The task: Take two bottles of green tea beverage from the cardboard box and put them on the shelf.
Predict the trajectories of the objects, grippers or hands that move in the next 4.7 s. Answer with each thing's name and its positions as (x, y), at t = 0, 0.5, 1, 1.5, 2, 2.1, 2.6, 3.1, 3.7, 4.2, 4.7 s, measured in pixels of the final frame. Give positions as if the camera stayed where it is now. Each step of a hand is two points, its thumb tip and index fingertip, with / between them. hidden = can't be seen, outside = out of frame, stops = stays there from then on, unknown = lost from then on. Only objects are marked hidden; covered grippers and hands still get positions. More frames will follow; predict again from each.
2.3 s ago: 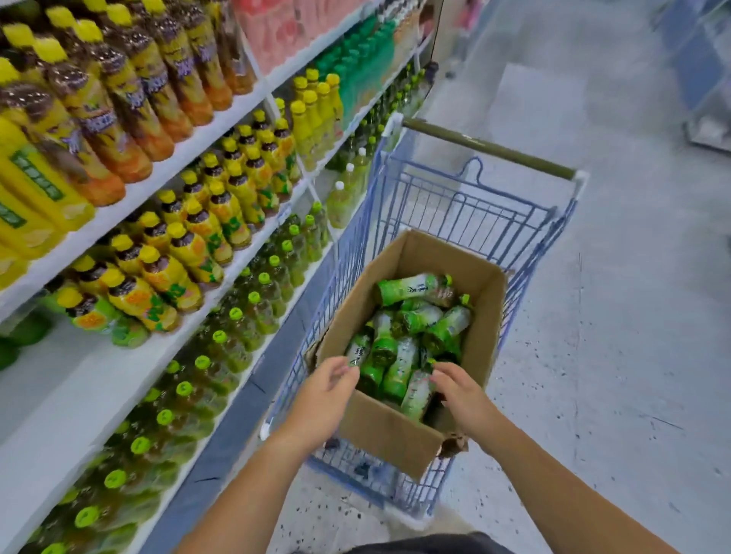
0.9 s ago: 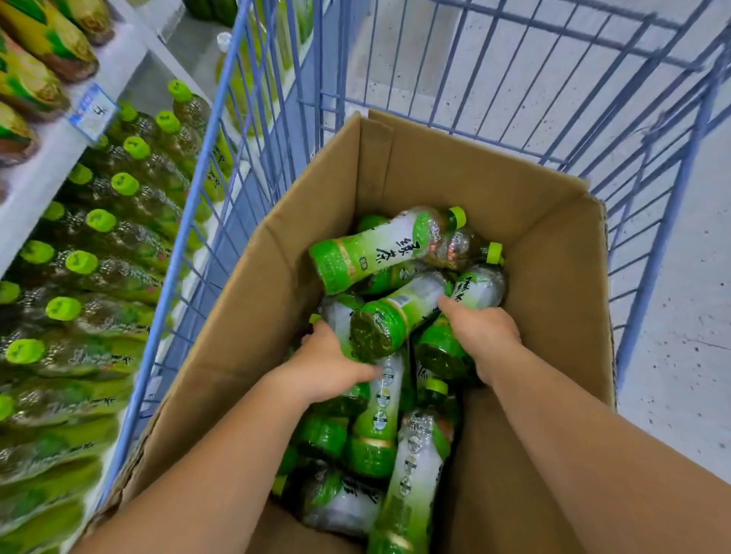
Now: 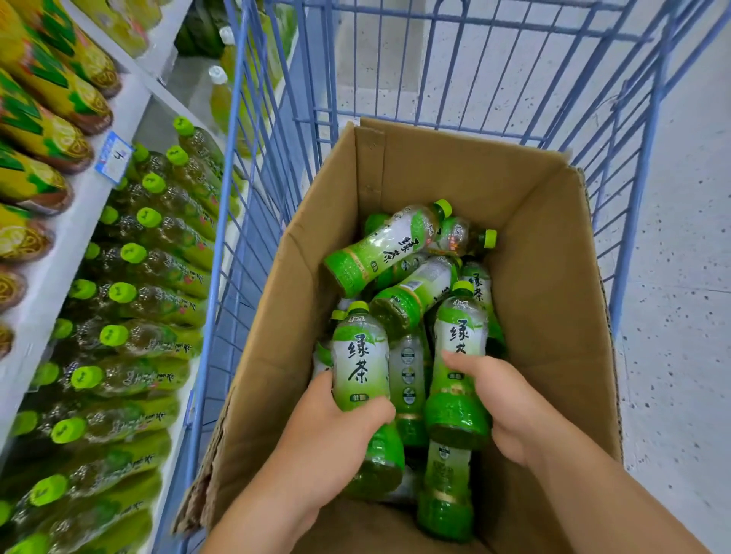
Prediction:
green tea bottle: (365, 394) (345, 381) outside hidden hidden hidden outside outside outside outside outside
green tea bottle: (459, 366) (449, 378) (376, 508) outside hidden outside outside outside outside outside outside
left hand: (388, 412)/(381, 391) (388, 425)/(346, 352) outside/(244, 487) outside outside outside outside outside outside outside outside
right hand: (438, 359)/(429, 363) (429, 385)/(423, 362) (357, 481)/(347, 432) outside outside outside outside outside outside outside outside

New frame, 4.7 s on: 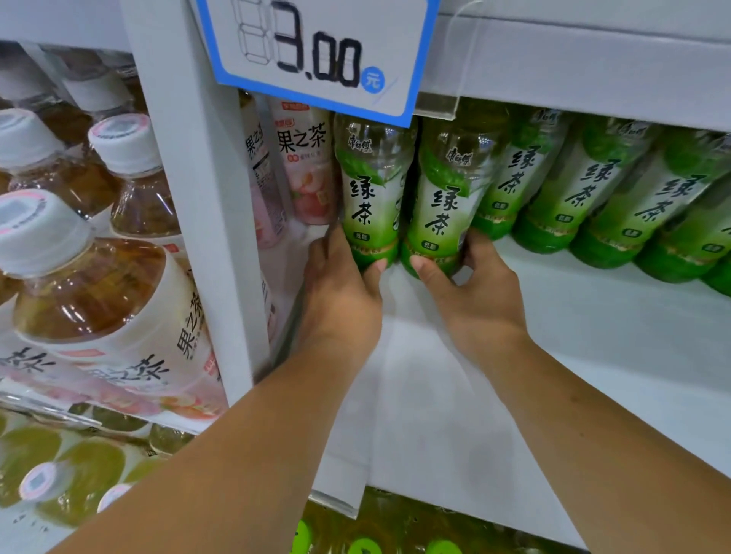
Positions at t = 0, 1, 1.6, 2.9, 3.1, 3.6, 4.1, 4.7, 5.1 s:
green tea bottle: (371, 188) (381, 185) (365, 216) stops
green tea bottle: (449, 192) (448, 198) (435, 222) stops
left hand: (375, 262)/(342, 225) (370, 252)/(343, 226) (377, 289)/(354, 272) unknown
right hand: (415, 257)/(439, 228) (418, 254)/(439, 229) (473, 296)/(475, 286) unknown

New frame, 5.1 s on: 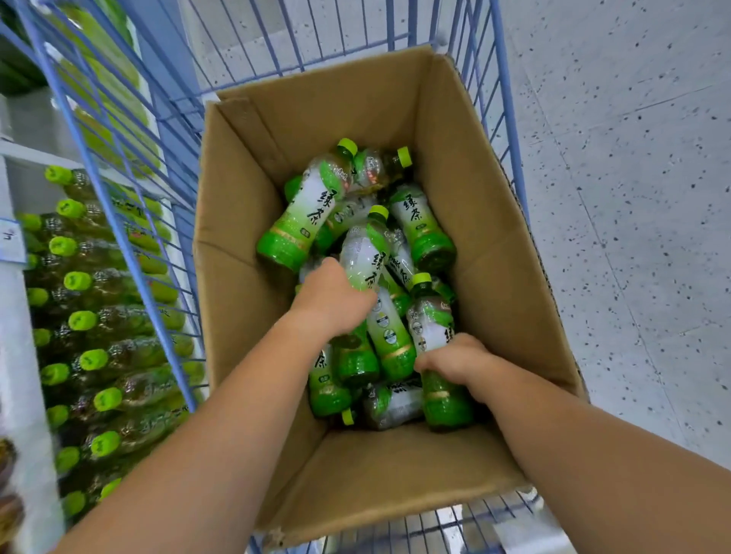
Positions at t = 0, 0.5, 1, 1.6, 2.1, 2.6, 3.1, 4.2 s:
green tea bottle: (361, 268) (352, 341) (343, 336) (255, 469) outside outside outside outside
green tea bottle: (437, 348) (432, 339) (418, 319) (387, 362) outside outside outside outside
left hand: (377, 295)/(353, 288) (382, 371)/(362, 343) (385, 350)/(360, 330) (315, 457)/(287, 455) outside outside outside outside
right hand: (408, 366)/(438, 354) (402, 344)/(418, 334) (396, 332)/(394, 311) (346, 392)/(342, 337) outside outside outside outside

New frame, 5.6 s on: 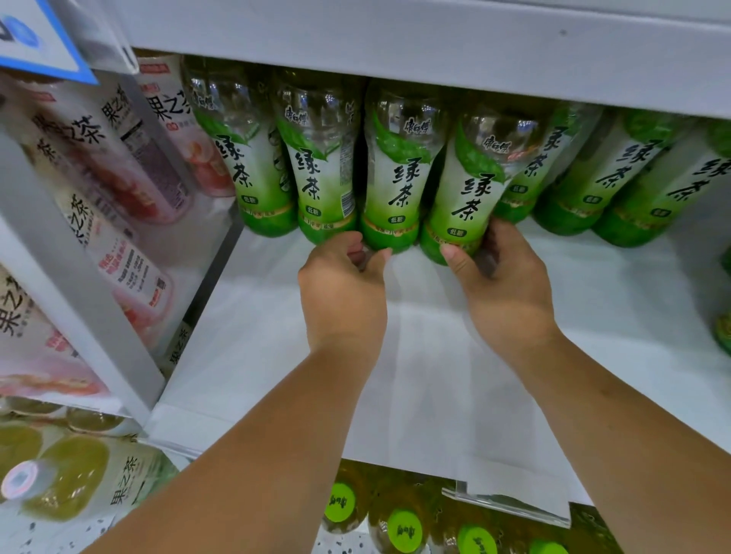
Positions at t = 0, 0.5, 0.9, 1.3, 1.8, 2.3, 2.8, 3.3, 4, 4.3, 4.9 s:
green tea bottle: (401, 168) (401, 166) (402, 179) (398, 196) stops
green tea bottle: (477, 180) (477, 181) (469, 191) (465, 208) stops
left hand: (382, 249)/(370, 254) (382, 244)/(373, 242) (383, 241)/(377, 256) (398, 294)/(385, 285) outside/(395, 544) unknown
right hand: (444, 246)/(462, 215) (446, 236)/(469, 211) (441, 242)/(460, 232) (472, 317)/(482, 295) outside unknown

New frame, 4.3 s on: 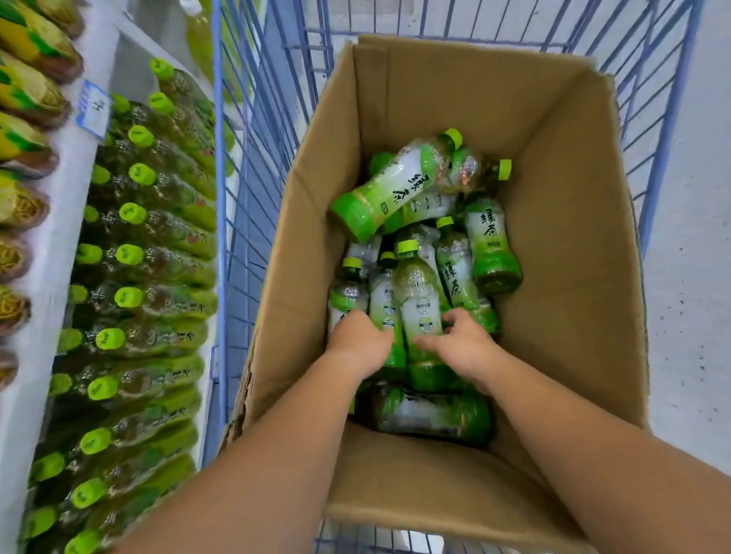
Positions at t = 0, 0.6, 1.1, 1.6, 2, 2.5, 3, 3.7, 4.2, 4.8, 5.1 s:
green tea bottle: (385, 314) (396, 315) (396, 327) (386, 343) (368, 352) (367, 349) (309, 524) hidden hidden outside outside
green tea bottle: (420, 314) (453, 308) (447, 309) (449, 303) (455, 316) (463, 339) (607, 490) hidden hidden outside outside
left hand: (389, 329)/(375, 333) (423, 328)/(396, 332) (427, 326)/(378, 323) (413, 348)/(375, 340) (389, 359)/(360, 343) (388, 347)/(364, 355) (384, 550)/(282, 448) unknown
right hand: (412, 340)/(438, 320) (442, 329)/(449, 317) (423, 323)/(435, 317) (421, 318)/(431, 316) (428, 333)/(436, 321) (446, 343)/(447, 341) (509, 496)/(531, 421) unknown

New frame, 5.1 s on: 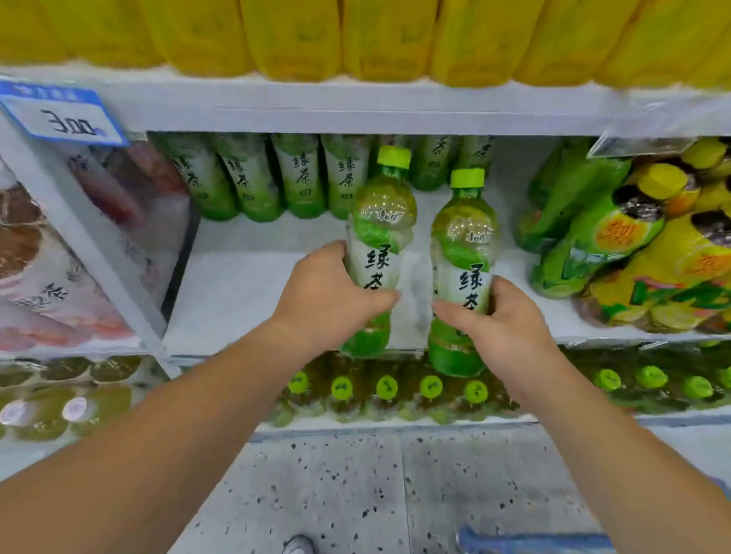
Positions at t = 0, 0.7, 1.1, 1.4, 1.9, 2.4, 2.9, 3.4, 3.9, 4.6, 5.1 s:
green tea bottle: (378, 251) (376, 218) (375, 209) (387, 186) (402, 170) (400, 167) (399, 165) (398, 171) (393, 183) stops
green tea bottle: (461, 272) (475, 235) (473, 229) (467, 191) (457, 171) (452, 168) (450, 164) (446, 172) (439, 184) stops
left hand: (398, 293)/(374, 268) (399, 260)/(373, 220) (383, 281)/(364, 249) (393, 254)/(371, 234) (404, 221)/(380, 220) (401, 208)/(383, 219) (400, 204)/(387, 225) (386, 218)/(379, 216) (369, 261)/(356, 248) (355, 450)/(351, 400) unknown
right hand: (433, 303)/(451, 288) (429, 279)/(450, 246) (439, 291)/(453, 268) (436, 250)/(452, 228) (434, 216)/(450, 195) (429, 203)/(445, 186) (430, 204)/(449, 186) (427, 207)/(435, 218) (427, 266)/(436, 253) (488, 492)/(500, 445) unknown

